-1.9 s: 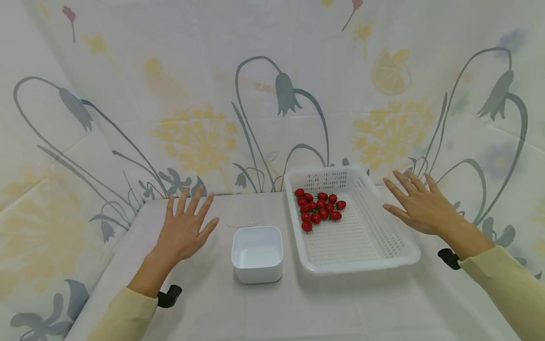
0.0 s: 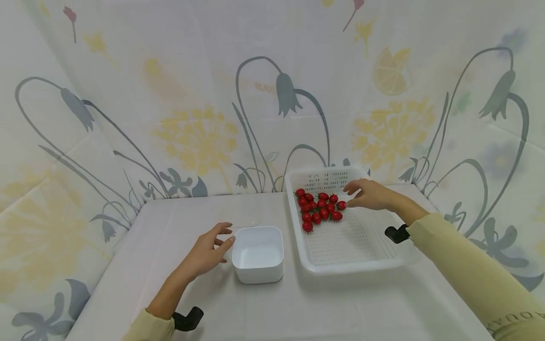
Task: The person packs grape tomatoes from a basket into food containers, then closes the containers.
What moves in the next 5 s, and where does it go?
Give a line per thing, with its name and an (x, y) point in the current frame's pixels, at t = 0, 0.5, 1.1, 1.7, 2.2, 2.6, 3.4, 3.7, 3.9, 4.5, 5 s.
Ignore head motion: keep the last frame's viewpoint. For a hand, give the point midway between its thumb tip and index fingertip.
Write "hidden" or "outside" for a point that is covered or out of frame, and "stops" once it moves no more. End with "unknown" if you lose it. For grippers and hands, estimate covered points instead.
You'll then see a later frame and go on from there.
red grape tomato: (337, 216) (337, 216) (337, 216) (335, 218) (332, 222) (332, 221) (329, 210) (322, 209) (314, 210) (289, 219) (272, 225)
right hand: (346, 197) (341, 201) (336, 211) (336, 219) (333, 221) (333, 220) (328, 208) (323, 208) (316, 211) (293, 221) (275, 227)

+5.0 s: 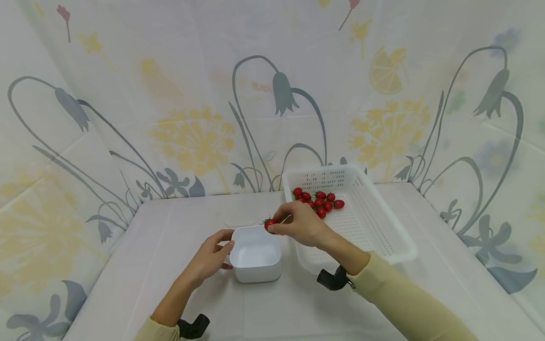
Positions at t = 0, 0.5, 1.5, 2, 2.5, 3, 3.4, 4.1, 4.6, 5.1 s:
red grape tomato: (269, 224) (259, 232) (248, 241) (246, 248) stops
right hand: (273, 227) (261, 235) (249, 243) (250, 250) (252, 252) (249, 248) (248, 241) (290, 204) (323, 191) (337, 198)

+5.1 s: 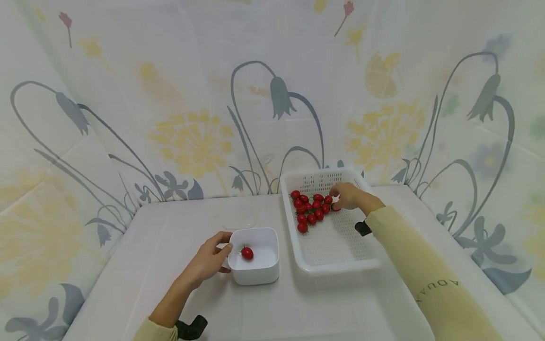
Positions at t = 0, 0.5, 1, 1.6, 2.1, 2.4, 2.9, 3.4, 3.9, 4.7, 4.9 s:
red grape tomato: (336, 207) (336, 213) (333, 214) (328, 212) (315, 216) (304, 220) (283, 224) (261, 231) (246, 245) (241, 257) (241, 261)
right hand: (335, 201) (339, 213) (335, 215) (330, 211) (316, 215) (306, 219) (287, 225) (265, 235) (249, 247) (245, 259) (246, 261)

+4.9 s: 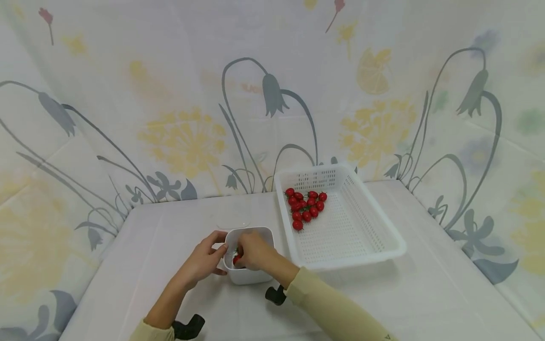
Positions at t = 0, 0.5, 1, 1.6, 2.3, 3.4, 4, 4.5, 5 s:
right hand: (241, 261) (242, 261) (240, 253) (237, 245) (263, 223) (320, 193) (325, 196) (323, 199) (320, 205)

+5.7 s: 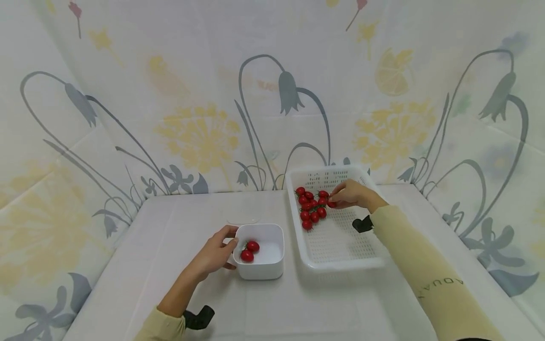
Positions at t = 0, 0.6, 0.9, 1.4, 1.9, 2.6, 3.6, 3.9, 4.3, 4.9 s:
red grape tomato: (332, 204) (338, 202) (335, 201) (323, 202) (315, 203) (293, 209) (267, 240) (265, 245) (257, 248) (247, 255)
right hand: (331, 199) (337, 195) (335, 195) (324, 198) (315, 199) (295, 207) (268, 236) (263, 240) (254, 244) (247, 257)

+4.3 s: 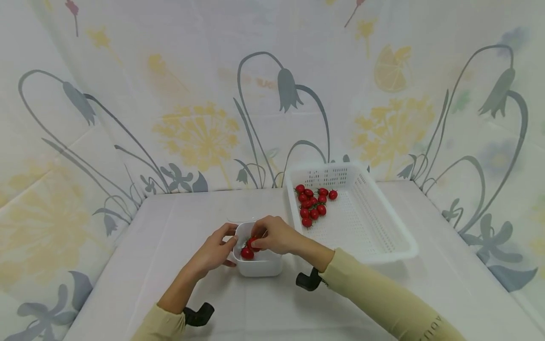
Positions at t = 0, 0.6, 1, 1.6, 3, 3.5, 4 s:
red grape tomato: (256, 245) (247, 253) (245, 255) (245, 255) hidden hidden hidden
right hand: (254, 242) (246, 255) (246, 257) (248, 257) (282, 227) (303, 215) (319, 202)

